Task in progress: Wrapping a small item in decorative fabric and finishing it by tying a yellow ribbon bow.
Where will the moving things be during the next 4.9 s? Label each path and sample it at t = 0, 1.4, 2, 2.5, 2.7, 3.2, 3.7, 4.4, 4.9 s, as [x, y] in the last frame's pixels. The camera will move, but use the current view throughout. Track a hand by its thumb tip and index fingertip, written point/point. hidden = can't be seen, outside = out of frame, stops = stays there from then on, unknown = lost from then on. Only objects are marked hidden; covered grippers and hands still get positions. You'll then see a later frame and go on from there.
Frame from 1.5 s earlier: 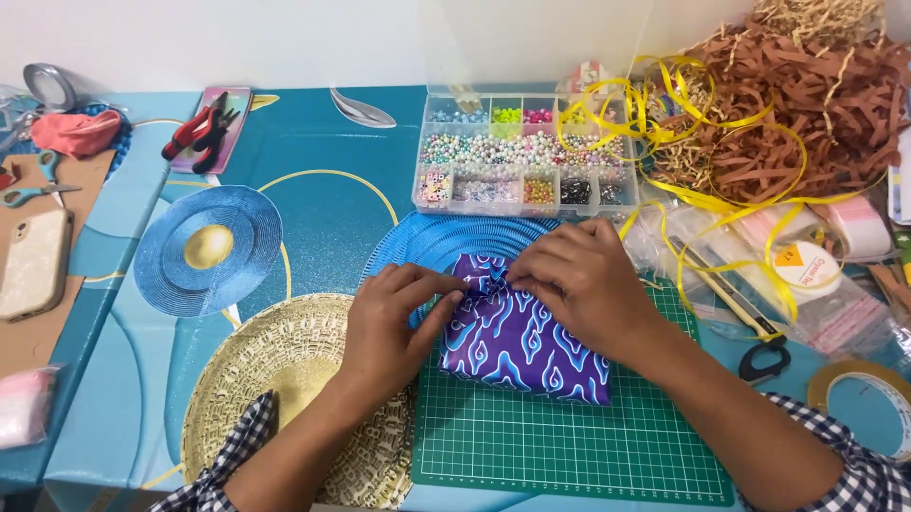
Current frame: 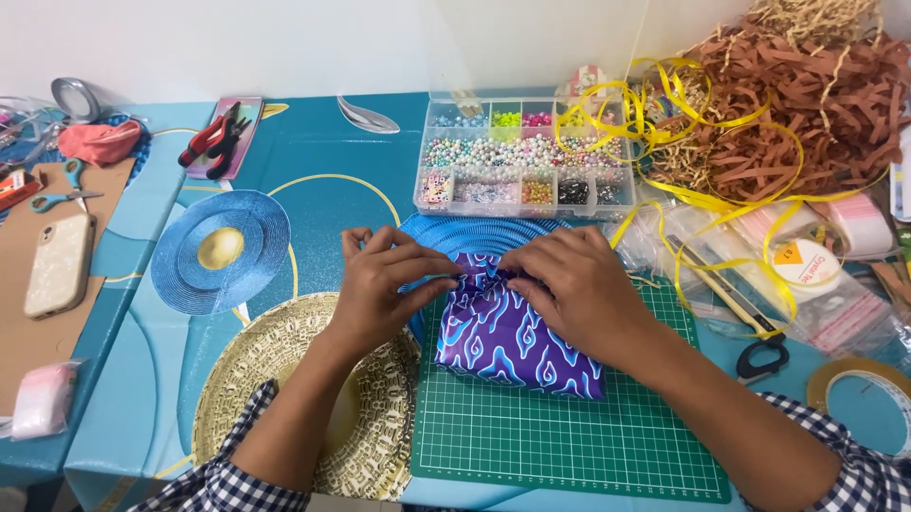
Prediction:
purple patterned wrapped gift box: [518, 330] [512, 334] [516, 326] [516, 326] [525, 320] stops
left hand: [459, 278]/[458, 274] [434, 277]/[455, 278] [424, 292]/[462, 276] [460, 394]/[451, 228] [470, 385]/[440, 224] [476, 409]/[472, 277] [451, 274]/[478, 261] [484, 263]/[486, 267] [473, 409]/[446, 233]
right hand: [510, 281]/[503, 264] [485, 273]/[479, 261] [511, 221]/[506, 217] [583, 433]/[566, 253] [581, 397]/[594, 265] [574, 404]/[587, 273] [580, 396]/[572, 255] [577, 391]/[571, 249] [584, 396]/[602, 248]

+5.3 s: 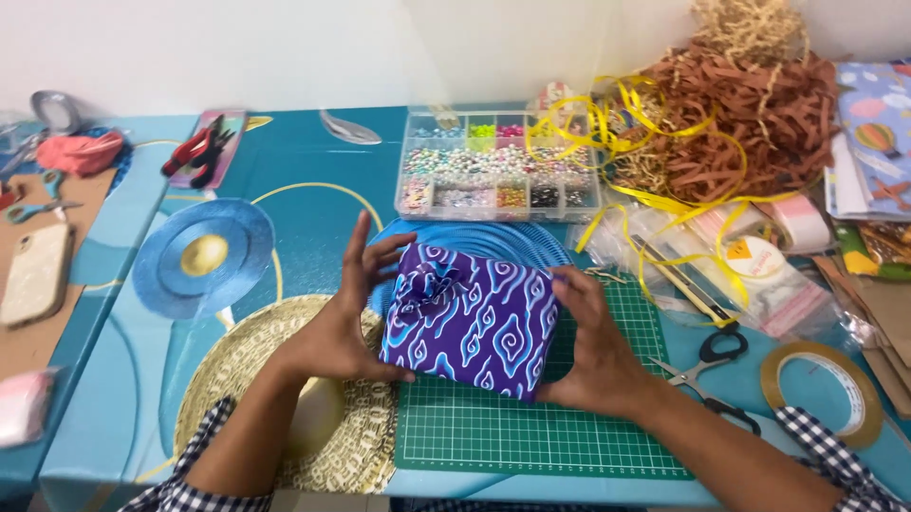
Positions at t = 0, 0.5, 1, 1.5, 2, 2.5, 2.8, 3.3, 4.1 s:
purple patterned wrapped gift box: [470, 319] [480, 287] [461, 292] [464, 297] [448, 261] [446, 258] [378, 253] [404, 270] [340, 266]
left hand: [416, 378]/[363, 214] [424, 339]/[414, 248] [384, 277]/[397, 230] [385, 290]/[377, 225] [429, 314]/[405, 260] [429, 313]/[400, 253] [397, 289]/[329, 271] [426, 312]/[378, 297] [310, 304]/[287, 300]
right hand: [515, 392]/[555, 286] [505, 350]/[574, 283] [537, 342]/[526, 276] [531, 355]/[518, 285] [515, 353]/[521, 273] [516, 326]/[519, 264] [516, 354]/[511, 300] [442, 353]/[489, 208] [447, 317]/[457, 212]

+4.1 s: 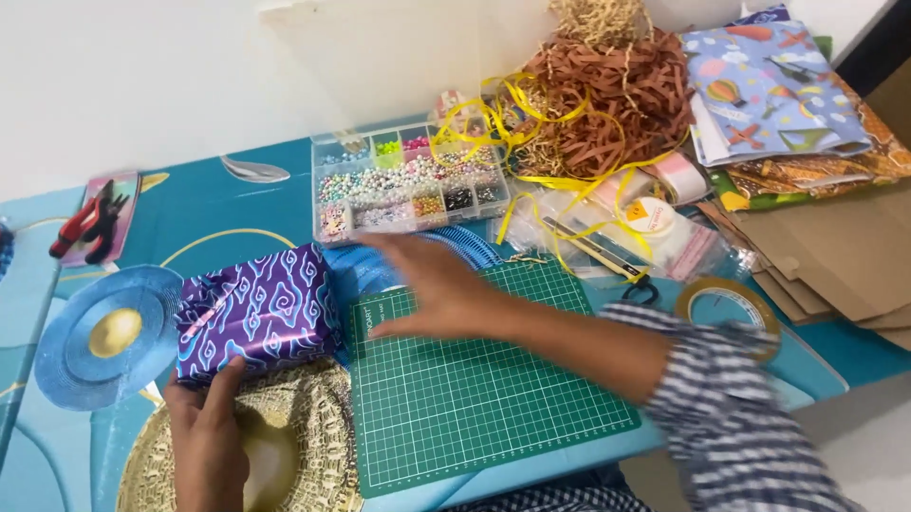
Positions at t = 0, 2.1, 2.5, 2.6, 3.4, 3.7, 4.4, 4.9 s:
length of yellow ribbon: [481, 125] hidden [468, 195] [453, 262] [290, 266] [292, 285] [312, 291] [330, 344]

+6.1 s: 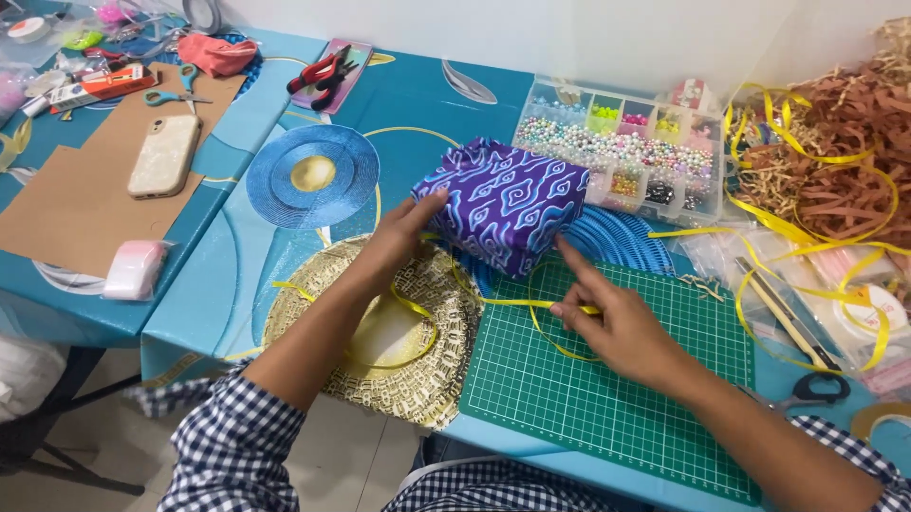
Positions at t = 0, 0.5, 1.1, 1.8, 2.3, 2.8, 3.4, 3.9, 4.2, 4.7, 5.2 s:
purple patterned wrapped gift box: [501, 203] [477, 238] [525, 276] [522, 289] [517, 293] [517, 293] [562, 317] [557, 336] [552, 338] [537, 360] [526, 369]
length of yellow ribbon: [505, 302] [567, 288] [646, 322] [657, 347] [614, 333] [587, 321] [646, 332] [638, 356] [657, 367] [644, 367] [617, 387]
left hand: [448, 191]/[435, 199] [440, 179]/[446, 196] [504, 211]/[508, 232] [508, 226]/[497, 215] [465, 252]/[470, 267] [466, 266]/[466, 269] [508, 280]/[513, 272] [514, 280]/[507, 290] [523, 304]/[508, 301] [511, 328]/[524, 301] [464, 334]/[475, 338]
right hand: [559, 312]/[563, 243] [610, 296]/[600, 287] [737, 387]/[732, 407] [827, 411]/[829, 429] [737, 363]/[747, 331] [605, 328]/[604, 323] [660, 338]/[659, 337] [652, 368]/[642, 367] [645, 369]/[630, 363] [638, 371]/[647, 380] [636, 404]/[637, 393]

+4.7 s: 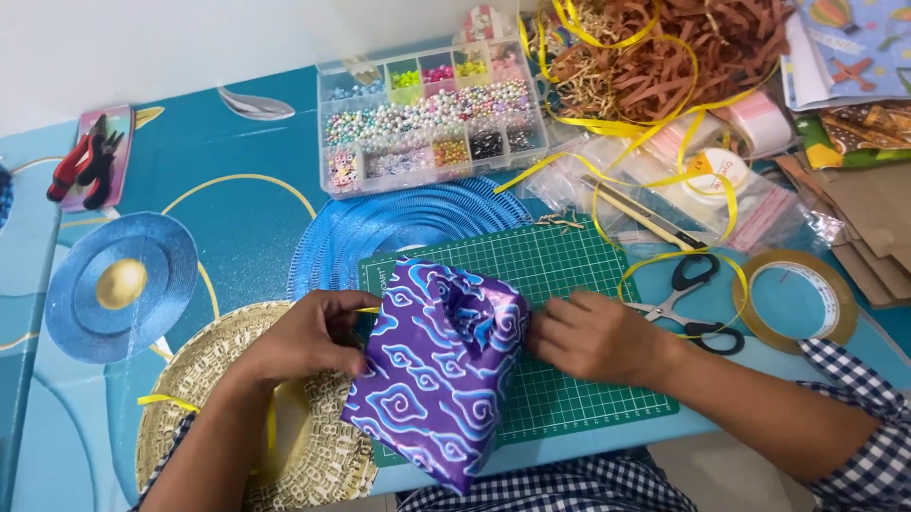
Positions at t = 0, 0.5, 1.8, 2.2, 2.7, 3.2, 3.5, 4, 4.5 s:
purple patterned wrapped gift box: [436, 370] [437, 378] [449, 386] [442, 388] [451, 356] [464, 323] stops
length of yellow ribbon: [530, 333] [519, 359] [500, 340] [442, 384] [442, 298] [402, 278] [404, 275] [420, 288] [421, 293]
left hand: [377, 368]/[397, 318] [360, 376]/[371, 374] [398, 338]/[387, 356] [369, 373]/[395, 377] [423, 308]/[378, 250] [417, 272]/[354, 224] [426, 276]/[368, 230] [413, 277]/[420, 283] [424, 277]/[421, 271]
right hand: [528, 338]/[542, 339] [535, 374]/[534, 360] [481, 379]/[473, 356] [441, 365]/[422, 381] [431, 256]/[426, 259] [422, 254]/[409, 241] [414, 295]/[398, 278] [410, 238]/[402, 276] [414, 236]/[394, 250]

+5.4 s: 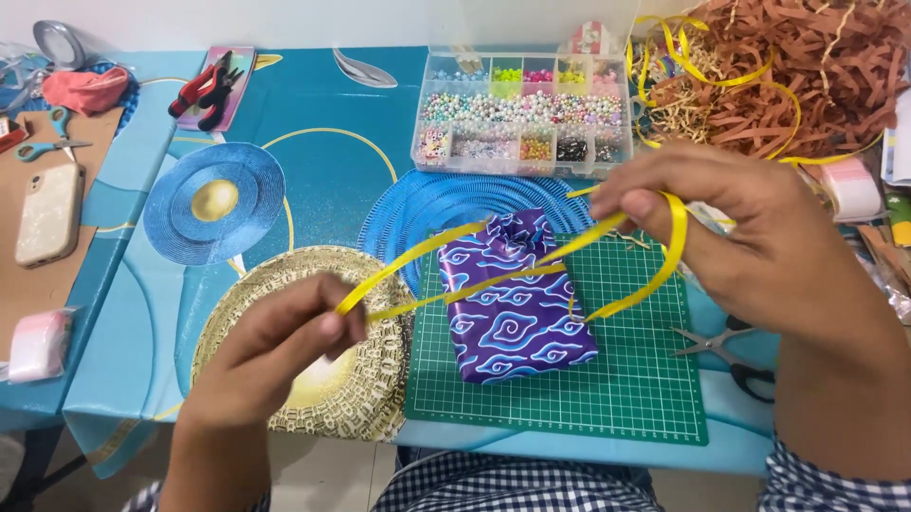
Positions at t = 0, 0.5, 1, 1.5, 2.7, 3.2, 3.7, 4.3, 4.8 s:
length of yellow ribbon: [512, 274] [517, 273] [528, 275] [519, 280] [510, 291] [508, 288] [510, 293] [508, 258] [515, 252]
left hand: [336, 322]/[354, 342] [395, 305]/[395, 264] [470, 283]/[471, 278] [473, 280]/[471, 279] [443, 291]/[450, 284] [441, 301]/[447, 290] [448, 289]/[461, 290] [466, 261]/[460, 282] [483, 240]/[484, 264]
right hand: [626, 201]/[594, 214] [635, 225]/[610, 237] [673, 220]/[646, 231] [557, 288]/[549, 263] [580, 286]/[569, 275] [584, 288]/[585, 286] [624, 296]/[614, 305] [580, 214]/[579, 215] [588, 218]/[573, 231]

